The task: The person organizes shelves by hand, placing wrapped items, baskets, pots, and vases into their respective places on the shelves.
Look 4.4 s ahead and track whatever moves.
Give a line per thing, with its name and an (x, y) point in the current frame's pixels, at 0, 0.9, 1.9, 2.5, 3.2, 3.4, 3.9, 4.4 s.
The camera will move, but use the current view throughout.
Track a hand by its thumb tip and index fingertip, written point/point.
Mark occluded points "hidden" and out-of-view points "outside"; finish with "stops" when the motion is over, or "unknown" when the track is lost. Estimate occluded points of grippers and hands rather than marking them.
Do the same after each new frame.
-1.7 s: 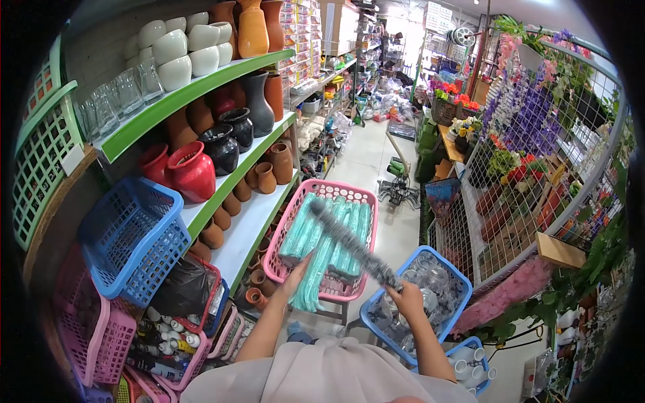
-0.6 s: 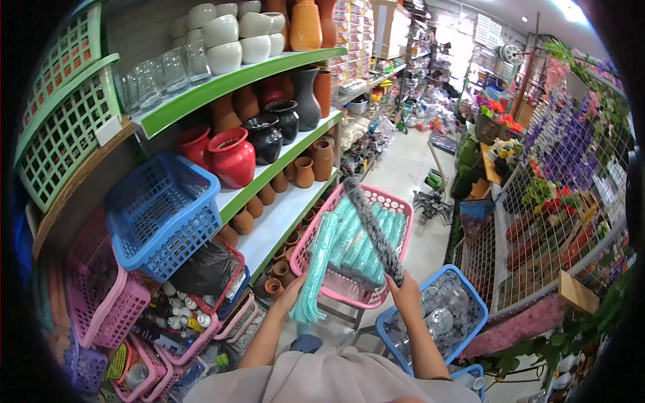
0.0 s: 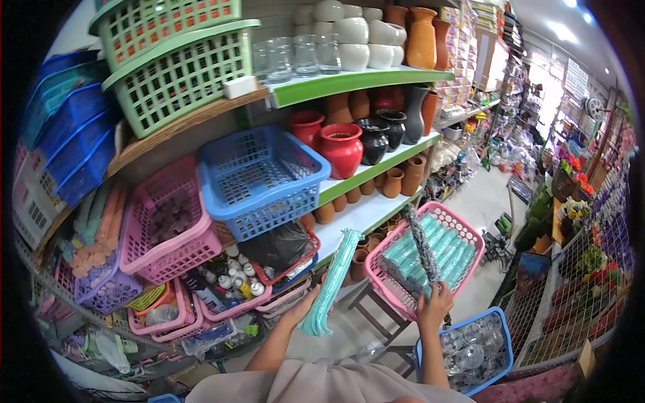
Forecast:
wrapped teal bundle: (333, 282) (185, 334) (133, 262) (117, 229) (103, 225) (98, 218) (93, 218) (100, 209)
left hand: (319, 286)/(335, 291) (169, 388)/(164, 370) (111, 355)/(103, 333) (87, 306)/(72, 282) (68, 262)/(59, 250) (63, 252)/(57, 243) (61, 244)/(57, 242) (66, 233)/(60, 225)
right hand: (424, 295)/(434, 285) outside/(177, 388) (114, 350)/(110, 334) (76, 287)/(80, 273) (82, 286)/(78, 266) (93, 279)/(93, 272) (97, 280)/(98, 279) (97, 281)/(99, 280)

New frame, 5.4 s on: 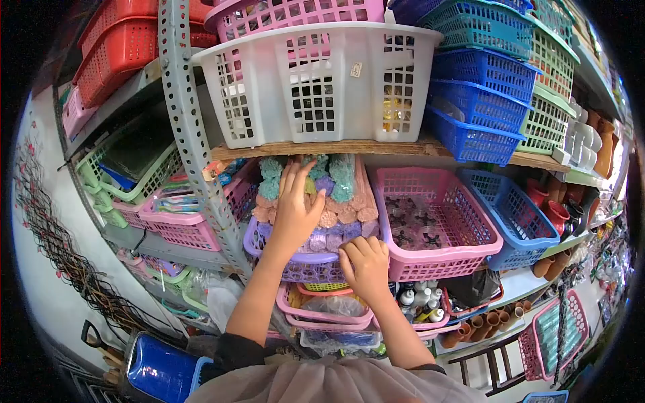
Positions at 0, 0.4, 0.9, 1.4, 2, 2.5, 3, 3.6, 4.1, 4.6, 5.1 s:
gray fluffy duster: (561, 331) (561, 331) (561, 331) (561, 331) (561, 331) (561, 327) (584, 343) (587, 351) (593, 345) (561, 321) (581, 325)
wrapped teal bundle: hidden hidden hidden hidden hidden (560, 324) (560, 324) (559, 325) (572, 309) stops
left hand: (321, 192)/(312, 162) (317, 274)/(323, 265) (349, 338)/(357, 335) (460, 372)/(465, 371) (541, 357)/(545, 355) (553, 330)/(552, 329) (554, 332)/(554, 322) (553, 332)/(552, 322) (569, 308)/(565, 313) (569, 307)/(568, 320) (571, 306)/(570, 321)
right hand: (344, 253)/(346, 251) (354, 277)/(355, 261) (408, 359)/(411, 355) (480, 395)/(485, 393) (556, 368)/(555, 369) (554, 361)/(561, 360) (565, 358)/(564, 363) (565, 360)/(564, 364) (567, 360)/(565, 363) (565, 355)/(570, 354) (570, 362)/(570, 368)

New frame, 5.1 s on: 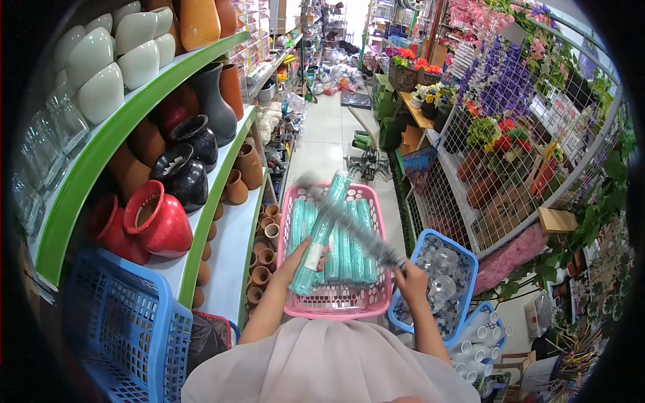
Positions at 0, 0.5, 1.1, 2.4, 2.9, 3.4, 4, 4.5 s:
gray fluffy duster: (352, 224) (350, 216) (351, 216) (344, 228) (319, 279) (351, 221) (323, 249) (365, 204)
wrapped teal bundle: (321, 233) (323, 234) (319, 236) (308, 232) (311, 228) (309, 236) (307, 237) (298, 248)
left hand: (307, 236)/(328, 247) (308, 236)/(328, 244) (305, 238)/(323, 243) (296, 236)/(315, 243) (300, 238)/(320, 245) (294, 237)/(312, 245) (292, 243)/(302, 242) (283, 251)/(293, 243)
right hand: (393, 270)/(401, 267) (388, 272)/(397, 269) (387, 269)/(395, 266) (381, 284)/(388, 276) (377, 291)/(382, 282) (380, 283)/(387, 275) (370, 282)/(377, 274) (377, 256)/(388, 250)

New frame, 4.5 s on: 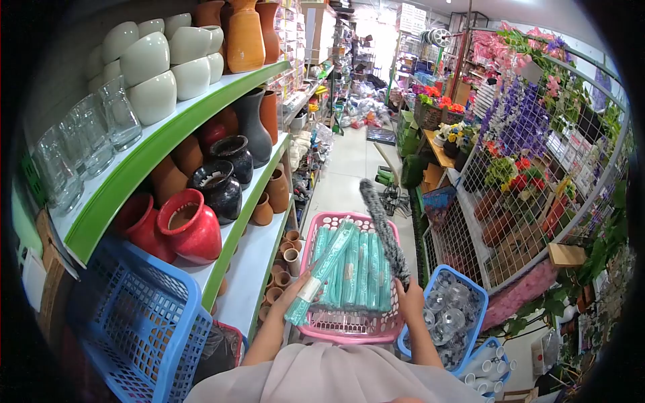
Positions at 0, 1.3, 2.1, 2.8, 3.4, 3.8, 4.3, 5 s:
gray fluffy duster: (387, 236) (362, 275) stops
wrapped teal bundle: (321, 271) outside hidden hidden hidden hidden hidden hidden
left hand: (307, 272)/(317, 266) outside unknown
right hand: (394, 285)/(405, 280) (336, 368)/(325, 358) unknown

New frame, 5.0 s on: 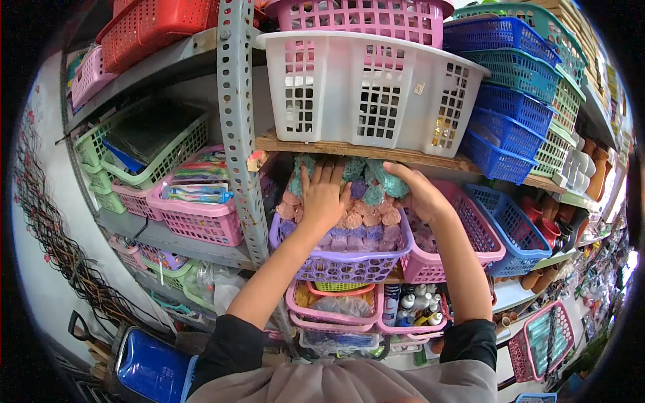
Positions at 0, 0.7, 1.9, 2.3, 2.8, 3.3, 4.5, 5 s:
wrapped teal bundle: (387, 179) (373, 171) (317, 167) stops
left hand: (347, 186)/(340, 161) (346, 195)/(339, 163) (353, 202)/(349, 176) (355, 202)/(351, 175) (350, 205)/(342, 173) (346, 207)/(343, 173) (342, 197)/(331, 155) (410, 284)/(417, 252)
right hand: (387, 165)/(378, 179) (373, 195)/(371, 163) (315, 194)/(314, 178) (315, 188)/(316, 175) (346, 179)/(346, 165) (355, 177)/(360, 163) (369, 191)/(386, 163) (431, 339)/(431, 330)

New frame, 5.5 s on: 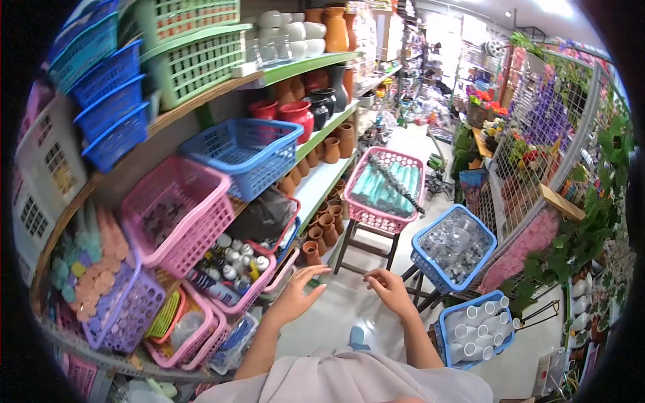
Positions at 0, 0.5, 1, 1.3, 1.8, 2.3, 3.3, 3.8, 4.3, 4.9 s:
gray fluffy duster: (395, 184) (395, 184) (391, 176) (390, 178) (401, 161) (386, 169) (408, 160) (383, 184) (397, 174) (399, 174)
wrapped teal bundle: hidden hidden (371, 188) (371, 188) (375, 184) (384, 165) (384, 165) (383, 166) (385, 171) (381, 176)
left hand: (324, 288)/(326, 271) (379, 215)/(381, 206) (376, 187)/(373, 181) (373, 193)/(369, 180) (375, 179)/(373, 178) (378, 159)/(387, 167) (377, 155)/(387, 161) (375, 161)/(379, 162) (378, 164)/(386, 171) (375, 169)/(383, 175)
right hand: (370, 280)/(367, 277) (408, 218)/(409, 218) (405, 200)/(411, 189) (405, 201)/(410, 197) (409, 195)/(415, 187) (408, 192)/(415, 195) (416, 189)/(424, 192) (415, 198)/(422, 198) (424, 200)/(432, 199) (423, 203)/(428, 202)

